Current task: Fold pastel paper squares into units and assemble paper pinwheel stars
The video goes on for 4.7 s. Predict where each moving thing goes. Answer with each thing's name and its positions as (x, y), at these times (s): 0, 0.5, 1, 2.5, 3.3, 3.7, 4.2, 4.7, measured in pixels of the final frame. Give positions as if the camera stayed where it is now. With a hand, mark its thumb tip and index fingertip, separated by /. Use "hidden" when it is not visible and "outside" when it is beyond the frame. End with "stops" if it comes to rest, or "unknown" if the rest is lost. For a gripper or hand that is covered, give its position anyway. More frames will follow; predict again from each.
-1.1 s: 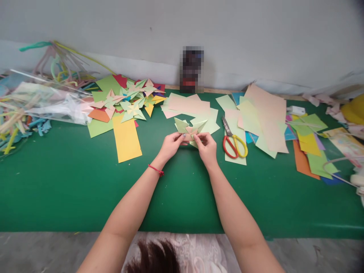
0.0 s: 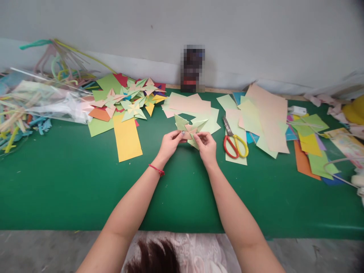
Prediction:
green and pink paper star: (190, 130) (191, 132) (190, 131) (182, 131) (156, 119) (152, 122) stops
left hand: (186, 133)/(188, 133) (187, 134)/(189, 134) (186, 134)/(188, 133) (186, 137)/(182, 142) (169, 126)/(173, 125) (180, 132)/(184, 134) (182, 133)/(185, 133) (182, 133)/(183, 125)
right hand: (196, 136)/(196, 136) (194, 137)/(197, 139) (195, 137)/(196, 136) (190, 139)/(190, 140) (201, 133)/(196, 132) (199, 138)/(202, 129) stops

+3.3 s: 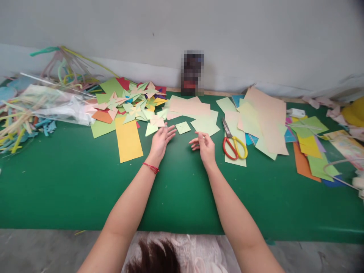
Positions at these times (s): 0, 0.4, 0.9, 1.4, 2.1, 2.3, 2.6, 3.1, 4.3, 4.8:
light green paper sheet: (205, 127) (205, 127) (202, 128) (201, 128) (195, 131) (194, 128) (193, 130) (194, 136) (193, 137) (192, 140)
left hand: (170, 128)/(173, 127) (180, 134)/(184, 136) (181, 134)/(185, 135) (182, 135)/(183, 127) (183, 137)/(187, 131) (185, 138)/(189, 131) (187, 139)/(192, 132) (188, 141)/(192, 134) (194, 143)/(193, 141) (195, 146)/(193, 145)
right hand: (200, 135)/(196, 133) (198, 139)/(202, 131) (201, 139)/(203, 133) (202, 139)/(202, 133) (197, 141)/(196, 135) (196, 139)/(199, 133) (200, 136)/(201, 129) (199, 136)/(198, 130) (197, 137)/(196, 138) (200, 135)/(199, 144)

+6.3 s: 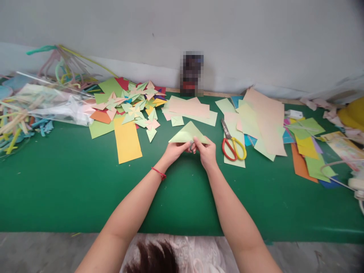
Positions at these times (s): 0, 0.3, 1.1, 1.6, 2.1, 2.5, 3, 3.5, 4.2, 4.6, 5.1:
light green paper sheet: (190, 134) (190, 134) (191, 132) (193, 132) (190, 138) (188, 141) (187, 141) (186, 125) (184, 120) stops
left hand: (193, 142)/(191, 145) (188, 137)/(189, 146) (181, 133)/(185, 141) (176, 130)/(186, 138) (189, 142)/(187, 141) (183, 136)/(183, 140) (182, 136)/(181, 139) (183, 118)/(182, 121) (183, 110)/(180, 115) (184, 107)/(185, 113) (183, 106)/(183, 114)
right hand: (196, 138)/(195, 143) (195, 139)/(194, 143) (206, 134)/(200, 138) (208, 133)/(203, 136) (197, 137)/(197, 138) (195, 138)/(194, 142) (198, 138)/(197, 137) (198, 113)/(196, 113) (193, 112)/(193, 118) stops

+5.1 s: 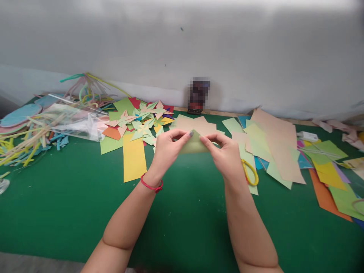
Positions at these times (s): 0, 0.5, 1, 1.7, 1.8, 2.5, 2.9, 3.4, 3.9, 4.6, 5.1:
light green paper sheet: (194, 144) (194, 144) (194, 145) (200, 151) (200, 151) (204, 137) (193, 139) (207, 137) (192, 138) (200, 139) (199, 139)
left hand: (193, 133)/(192, 139) (191, 132)/(192, 137) (193, 134)/(193, 140) (198, 140)/(198, 145) (198, 140)/(197, 146) (211, 142)/(208, 135) (205, 142)/(201, 140) (204, 143)/(203, 148) (206, 142)/(199, 135) (191, 135)/(194, 141) (182, 131)/(184, 138)
right hand: (203, 137)/(202, 142) (202, 137)/(201, 142) (202, 139)/(200, 141) (206, 136)/(203, 140) (208, 135)/(206, 139) (224, 128)/(218, 132) (214, 133)/(209, 137) (227, 130)/(221, 133) (213, 134)/(209, 137) (218, 133)/(214, 136) (217, 133)/(213, 136)

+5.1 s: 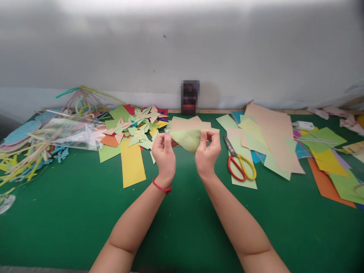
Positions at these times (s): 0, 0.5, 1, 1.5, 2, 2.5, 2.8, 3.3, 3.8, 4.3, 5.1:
left hand: (170, 133)/(173, 140) (190, 137)/(187, 133) (180, 134)/(177, 134) (176, 132)/(176, 137) (166, 131)/(173, 136) (195, 140)/(192, 137) (194, 142)/(191, 141) (197, 143)/(200, 144) (196, 151)/(197, 150) (197, 152)/(202, 152) (199, 151)/(203, 154)

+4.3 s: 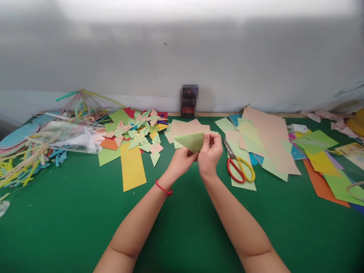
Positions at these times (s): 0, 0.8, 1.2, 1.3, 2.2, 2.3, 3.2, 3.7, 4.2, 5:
light green paper sheet: (192, 142) (194, 140) (202, 139) (202, 139) (196, 153) (198, 156) (192, 173) (194, 174) (195, 172) (194, 170)
left hand: (198, 154)/(203, 154) (200, 153)/(204, 157) (199, 153)/(201, 157) (199, 153)/(201, 157) (201, 162)/(200, 162) (192, 161)/(192, 161) (200, 190)/(193, 172) (193, 185)/(195, 180) (190, 177)/(191, 178) (188, 172)/(188, 172)
right hand: (209, 134)/(205, 137) (212, 133)/(208, 136) (218, 131)/(213, 134) (218, 131)/(213, 134) (210, 145)/(208, 148) (212, 148)/(210, 151) (197, 165)/(198, 161) (201, 167)/(202, 168) (204, 181)/(202, 178) (203, 173)/(206, 175)

